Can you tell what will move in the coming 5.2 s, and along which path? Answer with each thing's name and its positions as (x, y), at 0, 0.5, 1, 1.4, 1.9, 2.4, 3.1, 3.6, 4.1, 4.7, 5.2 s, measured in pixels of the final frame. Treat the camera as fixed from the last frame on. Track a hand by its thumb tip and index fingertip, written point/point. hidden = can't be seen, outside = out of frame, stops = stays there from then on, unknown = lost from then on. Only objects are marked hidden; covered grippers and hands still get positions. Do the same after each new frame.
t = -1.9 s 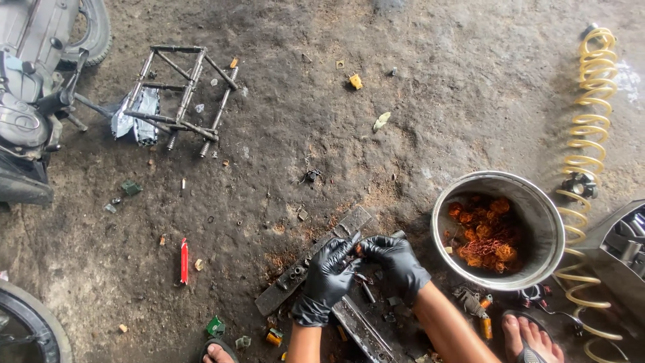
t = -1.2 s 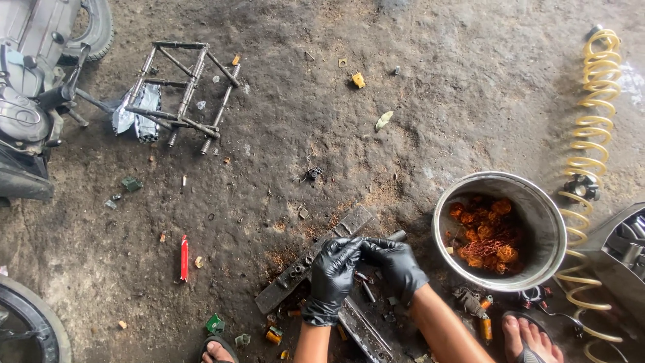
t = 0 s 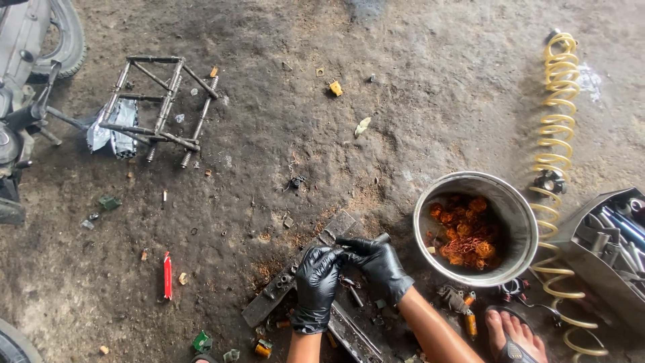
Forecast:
small gray block-shaped electrical component: hidden hidden hidden hidden (431, 298) (316, 283) (268, 323) (310, 290) (304, 293) (304, 299) (282, 350)
left hand: (338, 260)/(339, 250) (332, 250)/(323, 232) (393, 277)/(397, 267) (444, 316)/(456, 299) (422, 321)/(418, 303) (323, 313)/(315, 275) (185, 332)/(199, 319) outside/(163, 333) outside outside/(234, 359) outside/(267, 348)
right hand: (345, 256)/(340, 241) (367, 243)/(361, 239) (468, 227)/(464, 224) (469, 304)/(455, 294) (438, 285)/(439, 281) (330, 306)/(315, 260) (281, 331)/(269, 300) (312, 309)/(299, 278) (309, 311)/(296, 286) (303, 327)/(292, 307) (289, 359)/(276, 329)

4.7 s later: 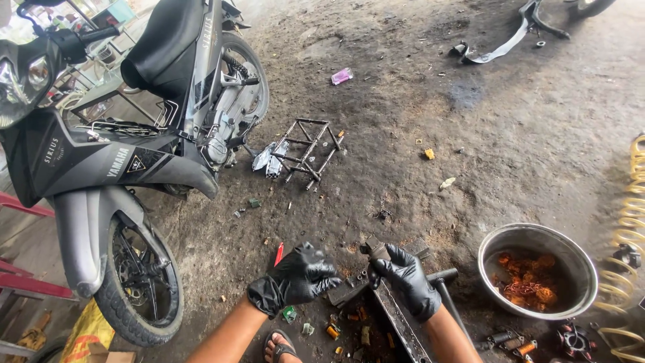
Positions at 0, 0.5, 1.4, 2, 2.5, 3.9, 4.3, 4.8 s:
small gray block-shaped electrical component: (378, 252) (361, 268) (350, 274) (366, 263) (370, 246) (373, 259) (400, 277) (384, 295)
left hand: (330, 277)/(331, 268) (349, 266)/(356, 254) (334, 253)/(335, 256) (346, 257)/(347, 252) (330, 249)/(338, 247) (354, 276)/(349, 271) (367, 305)/(361, 303) (364, 291)/(366, 298)
right hand: (375, 267)/(368, 258) (362, 285)/(356, 266) (353, 273)/(348, 262) (365, 264)/(358, 259) (373, 255)/(363, 253) (376, 270)/(366, 273) (397, 281)/(394, 279) (392, 303)/(394, 299)

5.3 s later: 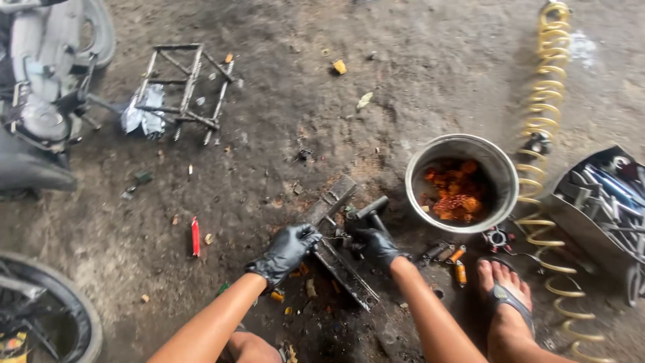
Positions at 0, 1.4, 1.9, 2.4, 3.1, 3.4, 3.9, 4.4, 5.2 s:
small gray block-shaped electrical component: (314, 238) hidden hidden (304, 244) (318, 225) hidden hidden hidden (315, 232)
long metal scissors: hidden hidden hidden hidden (348, 217) (337, 235) (336, 237) (337, 236) (374, 208)
right hand: (357, 232)/(353, 221) outside (561, 285)/(578, 281) (498, 294)/(494, 276) (355, 227)/(345, 223) (330, 257)/(333, 233) (341, 259)/(337, 232) (341, 256)/(339, 235) (372, 218)/(380, 198)

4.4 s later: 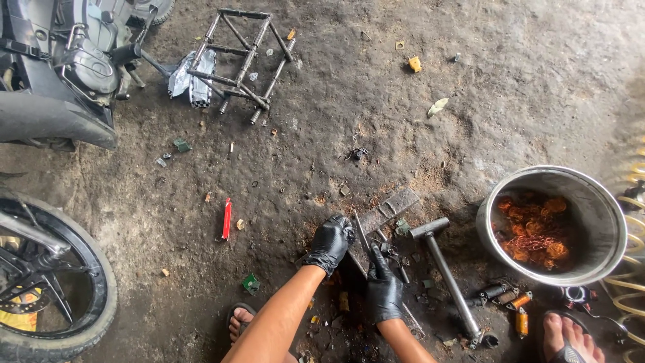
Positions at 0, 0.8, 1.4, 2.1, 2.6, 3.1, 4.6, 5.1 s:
small gray block-shaped electrical component: hidden (348, 240) (357, 255) (362, 253) (362, 256) (360, 254) (377, 269) (373, 255)
long metal scissors: (364, 240) (408, 221) (412, 234) stops
left hand: (343, 227)/(348, 224) (350, 239)/(351, 235) (353, 248)/(354, 245) (355, 245)/(356, 244) (358, 250)/(350, 246) (346, 239)/(350, 237) (351, 213)/(357, 212) (329, 319)/(321, 295)
right hand: (369, 268)/(372, 245) (413, 236)/(426, 217) (368, 258)/(363, 254) (368, 261)/(362, 254) (364, 267)/(360, 258) (367, 266)/(362, 257) (378, 280)/(372, 263) (380, 246)/(365, 251)

